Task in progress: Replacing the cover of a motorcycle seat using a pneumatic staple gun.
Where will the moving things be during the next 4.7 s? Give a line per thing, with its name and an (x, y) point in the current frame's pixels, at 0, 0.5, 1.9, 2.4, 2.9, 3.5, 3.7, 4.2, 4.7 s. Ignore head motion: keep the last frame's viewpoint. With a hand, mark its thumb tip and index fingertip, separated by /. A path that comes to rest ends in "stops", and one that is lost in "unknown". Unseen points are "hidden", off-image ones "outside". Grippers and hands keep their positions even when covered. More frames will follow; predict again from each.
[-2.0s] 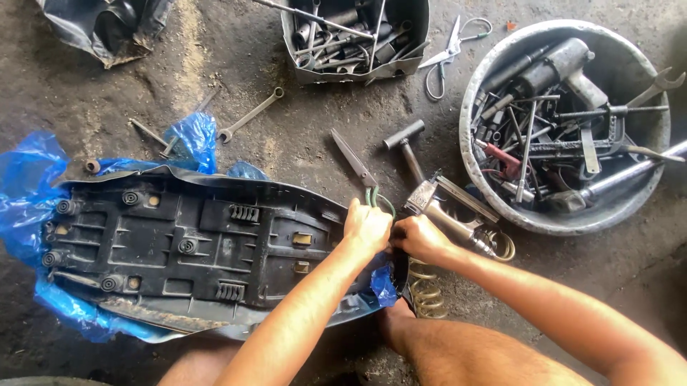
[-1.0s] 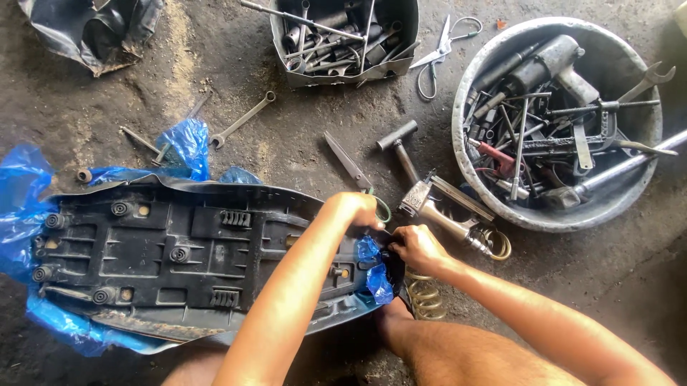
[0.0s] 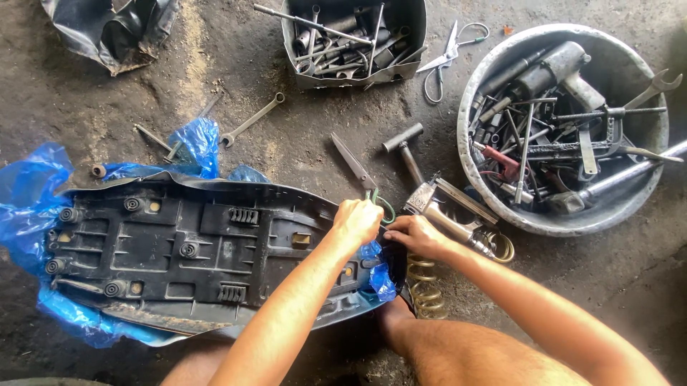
pneumatic staple gun: (447, 213) (447, 213) (450, 209) (421, 244) (406, 250) stops
left hand: (374, 220)/(371, 221) (372, 222)/(368, 220) (374, 221)/(372, 226) (373, 222)/(371, 225) (370, 224)/(370, 223) (371, 217)/(379, 193) (369, 219)/(379, 194) (362, 208)/(360, 216) (362, 224)/(357, 218)
right hand: (386, 236)/(386, 233) (384, 238)/(385, 231) (435, 218)/(448, 201) (421, 256)/(412, 246) (414, 263)/(407, 254) (416, 264)/(417, 257) (406, 258)/(408, 252) (408, 258)/(408, 251) (414, 264)/(413, 256)

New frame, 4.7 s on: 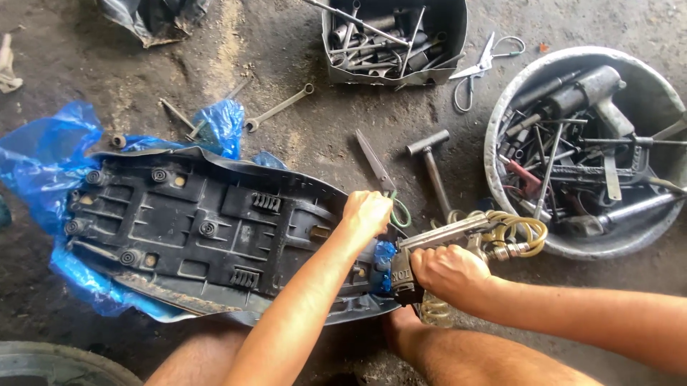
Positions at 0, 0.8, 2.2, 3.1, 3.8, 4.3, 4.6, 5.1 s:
pneumatic staple gun: (432, 255) (413, 246) (410, 238) (408, 234) (492, 252) (503, 261) (510, 253) (510, 253)
left hand: (384, 226)/(379, 220) (380, 214)/(377, 218) (372, 218)/(365, 212) (364, 208)/(363, 212) (404, 228)/(385, 218) (421, 247)/(411, 235) (418, 243)/(410, 235) (412, 237)/(410, 234)
right hand: (434, 272)/(434, 264) (410, 263)/(414, 255) (404, 250)/(408, 246) (399, 252)/(404, 247) (481, 264)/(489, 250) (500, 272)/(506, 244) (428, 246)/(430, 240) (417, 252)/(415, 243)

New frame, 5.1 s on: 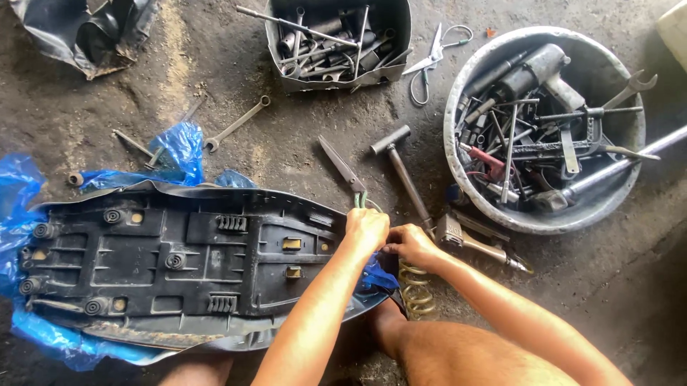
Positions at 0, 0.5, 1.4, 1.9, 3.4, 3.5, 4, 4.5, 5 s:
pneumatic staple gun: (472, 238) (472, 238) (472, 238) (472, 238) (459, 238) (463, 236) (432, 263) (419, 258) (413, 256)
right hand: (385, 250)/(384, 241) (383, 248)/(385, 239) (389, 253)/(388, 243) (385, 248)/(387, 241) (459, 256)/(464, 223) (458, 246)/(462, 224) (431, 275)/(409, 253) (420, 268)/(407, 255) (405, 270)/(407, 257)

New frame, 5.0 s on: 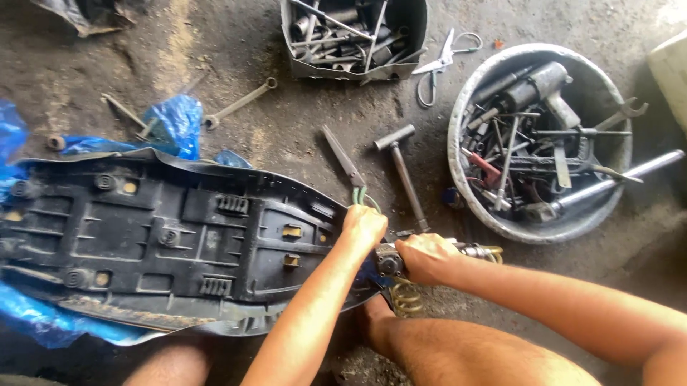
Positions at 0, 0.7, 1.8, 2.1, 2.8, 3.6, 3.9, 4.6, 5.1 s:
black motorcycle seat with cover: (198, 244) (197, 246) (194, 243) (193, 248) (194, 248) (194, 250) (193, 248) (198, 248) (213, 249)
pneumatic staple gun: (416, 256) (415, 260) (409, 253) (408, 252) (410, 249) (404, 242) (403, 243) (483, 263) (492, 251)
left hand: (375, 231)/(373, 233) (374, 229)/(372, 233) (365, 225)/(365, 227) (365, 225)/(364, 226) (362, 229)/(365, 225) (362, 227)/(363, 223) (363, 224)/(363, 222) (367, 225)/(342, 211) (361, 187)/(342, 183)
right hand: (406, 270)/(408, 257) (407, 272)/(408, 261) (400, 260)/(401, 254) (398, 261)/(398, 253) (405, 258)/(407, 252) (395, 251)/(399, 244) (396, 251)/(398, 244) (474, 269)/(478, 239) (442, 242)/(450, 219)

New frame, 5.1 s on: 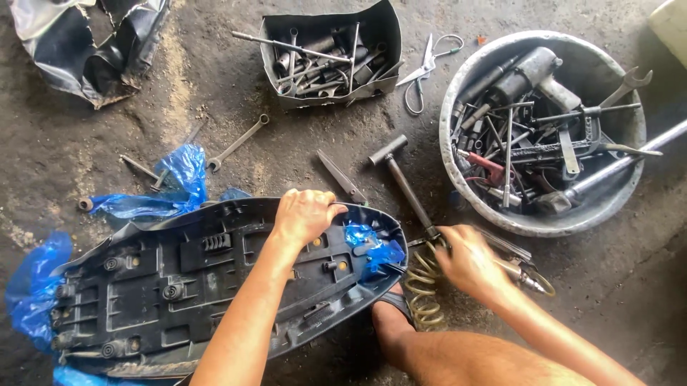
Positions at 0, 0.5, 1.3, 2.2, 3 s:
black motorcycle seat with cover: (213, 287) (211, 282) (207, 285) (194, 292) (188, 289)
pneumatic staple gun: (485, 255) (493, 247) (493, 247) (484, 256) (394, 272)
left hand: (347, 208)/(330, 205) (402, 270)/(404, 228) (383, 275)/(374, 262) (380, 296)/(375, 265) (374, 302)/(355, 253)
right hand: (438, 250)/(443, 226) (395, 246)/(384, 243) (394, 270)/(386, 253) (478, 273)/(491, 236) (400, 278)/(400, 267)

